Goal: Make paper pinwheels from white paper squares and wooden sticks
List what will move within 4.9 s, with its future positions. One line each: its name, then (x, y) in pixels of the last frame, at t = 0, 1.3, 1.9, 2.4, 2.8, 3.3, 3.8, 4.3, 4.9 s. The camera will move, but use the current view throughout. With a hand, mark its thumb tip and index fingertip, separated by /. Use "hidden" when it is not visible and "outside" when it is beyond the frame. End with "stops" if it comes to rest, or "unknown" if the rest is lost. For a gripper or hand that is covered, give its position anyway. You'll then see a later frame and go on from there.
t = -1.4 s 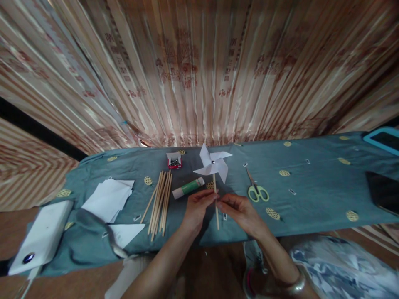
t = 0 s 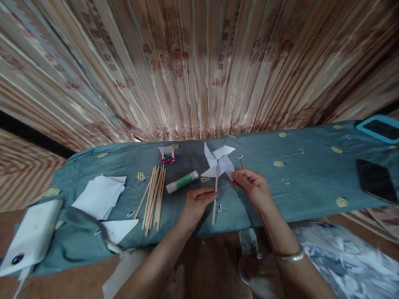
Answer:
white paper pinwheel on a wooden stick: (219, 164) (221, 167) (224, 168) (231, 172) (232, 173) (228, 171) (226, 169) (223, 166) (222, 166)
left hand: (222, 195)/(217, 190) (223, 197)/(219, 193) (222, 198)/(218, 193) (227, 205)/(224, 200) (228, 206)/(225, 202) (227, 203)/(223, 199) (225, 201)/(221, 196) (223, 198)/(219, 193) (222, 198)/(218, 193)
right hand: (231, 174)/(232, 178) (249, 163)/(248, 169) (241, 167)/(240, 169) (257, 158)/(237, 163) (248, 166)/(239, 164) (243, 169)/(238, 165) (238, 171)/(233, 168) (236, 173)/(235, 175) (227, 178)/(226, 180)

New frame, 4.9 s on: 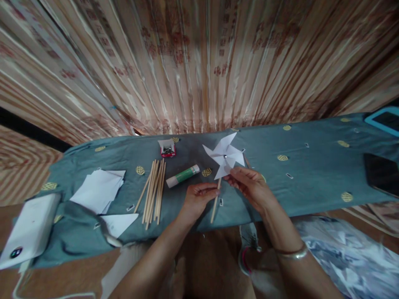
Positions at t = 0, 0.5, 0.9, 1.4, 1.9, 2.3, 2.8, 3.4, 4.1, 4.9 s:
white paper pinwheel on a wooden stick: (224, 159) (223, 157) (237, 169) (241, 172) (238, 170) (236, 168) (236, 168) (234, 167) (233, 166) (232, 164)
left hand: (224, 191)/(220, 187) (222, 190)/(219, 185) (230, 203)/(227, 197) (231, 205)/(229, 200) (230, 203)/(227, 197) (229, 201)/(226, 196) (229, 201)/(226, 196) (229, 200)/(226, 194) (228, 198)/(224, 193) (227, 197)/(223, 192)
right hand: (230, 171)/(228, 174) (246, 167)/(244, 178) (255, 158)/(251, 157) (251, 162)/(251, 164) (247, 163)/(247, 165) (244, 165)/(245, 162) (242, 167)/(243, 164) (239, 169)/(241, 168) (249, 162)/(247, 166) (248, 163)/(247, 167)

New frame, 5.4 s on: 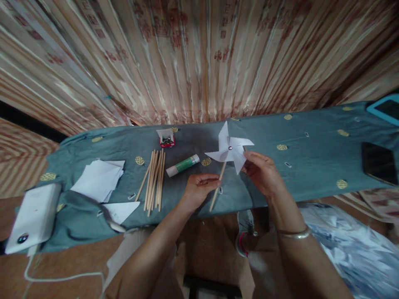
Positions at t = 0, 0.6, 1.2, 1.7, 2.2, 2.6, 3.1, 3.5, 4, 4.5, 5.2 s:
white paper pinwheel on a wooden stick: (229, 150) (227, 150) (225, 147) (238, 158) (237, 157) (237, 156) (233, 153) (230, 151) (228, 150) (226, 149) (239, 160)
left hand: (226, 184)/(221, 178) (225, 182)/(220, 176) (223, 180)/(219, 175) (229, 190)/(227, 185) (231, 189)/(226, 184) (230, 189)/(226, 184) (228, 185)/(223, 179) (227, 184)/(221, 177) (226, 183)/(221, 177) (225, 181)/(220, 175) (230, 192)/(229, 187)
right hand: (243, 155)/(243, 158) (235, 159)/(235, 162) (258, 151)/(255, 163) (252, 153)/(250, 153) (248, 155)/(248, 156) (247, 155)/(248, 155) (249, 154)/(249, 158) (244, 156)/(243, 161) (238, 158)/(238, 163) (238, 159)/(235, 166) (257, 147)/(251, 153)

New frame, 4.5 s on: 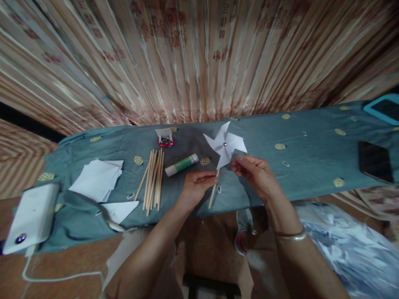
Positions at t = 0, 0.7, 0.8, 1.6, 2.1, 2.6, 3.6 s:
white paper pinwheel on a wooden stick: (224, 148) (238, 159) (237, 158) (236, 157) (238, 158) (237, 157) (207, 135)
left hand: (223, 180)/(219, 174) (229, 191)/(227, 186) (228, 190)/(227, 186) (228, 189)/(225, 185) (230, 191)/(227, 186) (229, 190)/(226, 185) (216, 168)/(214, 164)
right hand: (236, 158)/(233, 165) (254, 146)/(250, 152) (254, 148)/(252, 154) (259, 144)/(249, 148) (257, 146)/(251, 140) (250, 150)/(250, 142) (208, 184)/(216, 191)

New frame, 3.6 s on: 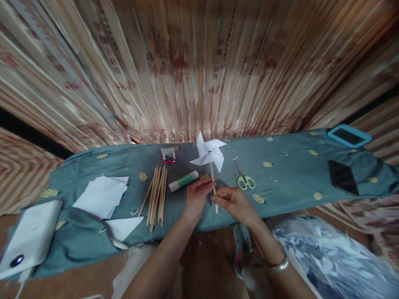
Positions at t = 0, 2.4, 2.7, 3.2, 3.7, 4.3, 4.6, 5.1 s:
white paper pinwheel on a wooden stick: (209, 155) (243, 151) stops
white paper square: (100, 196) (100, 196) (100, 196) (100, 196) (101, 196) (102, 195) (101, 195) (159, 186)
left hand: (218, 183)/(215, 180) (145, 222)/(137, 231) (112, 198)/(107, 193) (112, 206)/(106, 197) (106, 207)/(106, 199) (100, 206)/(102, 206) (102, 204)/(104, 207) (151, 207)/(157, 205)
right hand: (210, 197)/(218, 204) (202, 200)/(203, 201) (208, 205)/(208, 206) (207, 206)/(207, 205) (207, 206)/(207, 203) (207, 206)/(208, 204) (208, 206)/(208, 204) (216, 201)/(213, 199)

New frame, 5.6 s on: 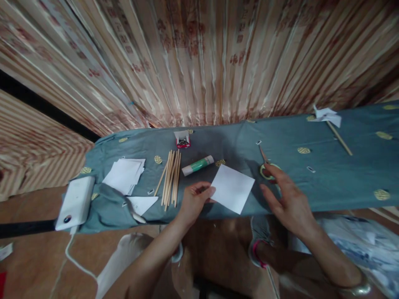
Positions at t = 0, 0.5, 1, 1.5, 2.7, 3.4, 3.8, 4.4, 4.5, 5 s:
white paper square: (232, 189) (234, 178) (233, 184) (232, 179) (229, 180) (229, 180) (229, 180) (231, 179) (231, 180) (231, 183)
left hand: (218, 188)/(214, 189) (229, 188)/(225, 188) (228, 202)/(231, 189) (224, 187)/(225, 189) unknown
right hand: (262, 186)/(261, 167) (245, 200)/(238, 192) (249, 195)/(243, 195) (244, 186)/(243, 187) (240, 180)/(242, 183) (240, 180)/(242, 183) (239, 180)/(241, 184) (237, 183)/(240, 177) (237, 184)/(240, 177) (250, 188)/(248, 183)

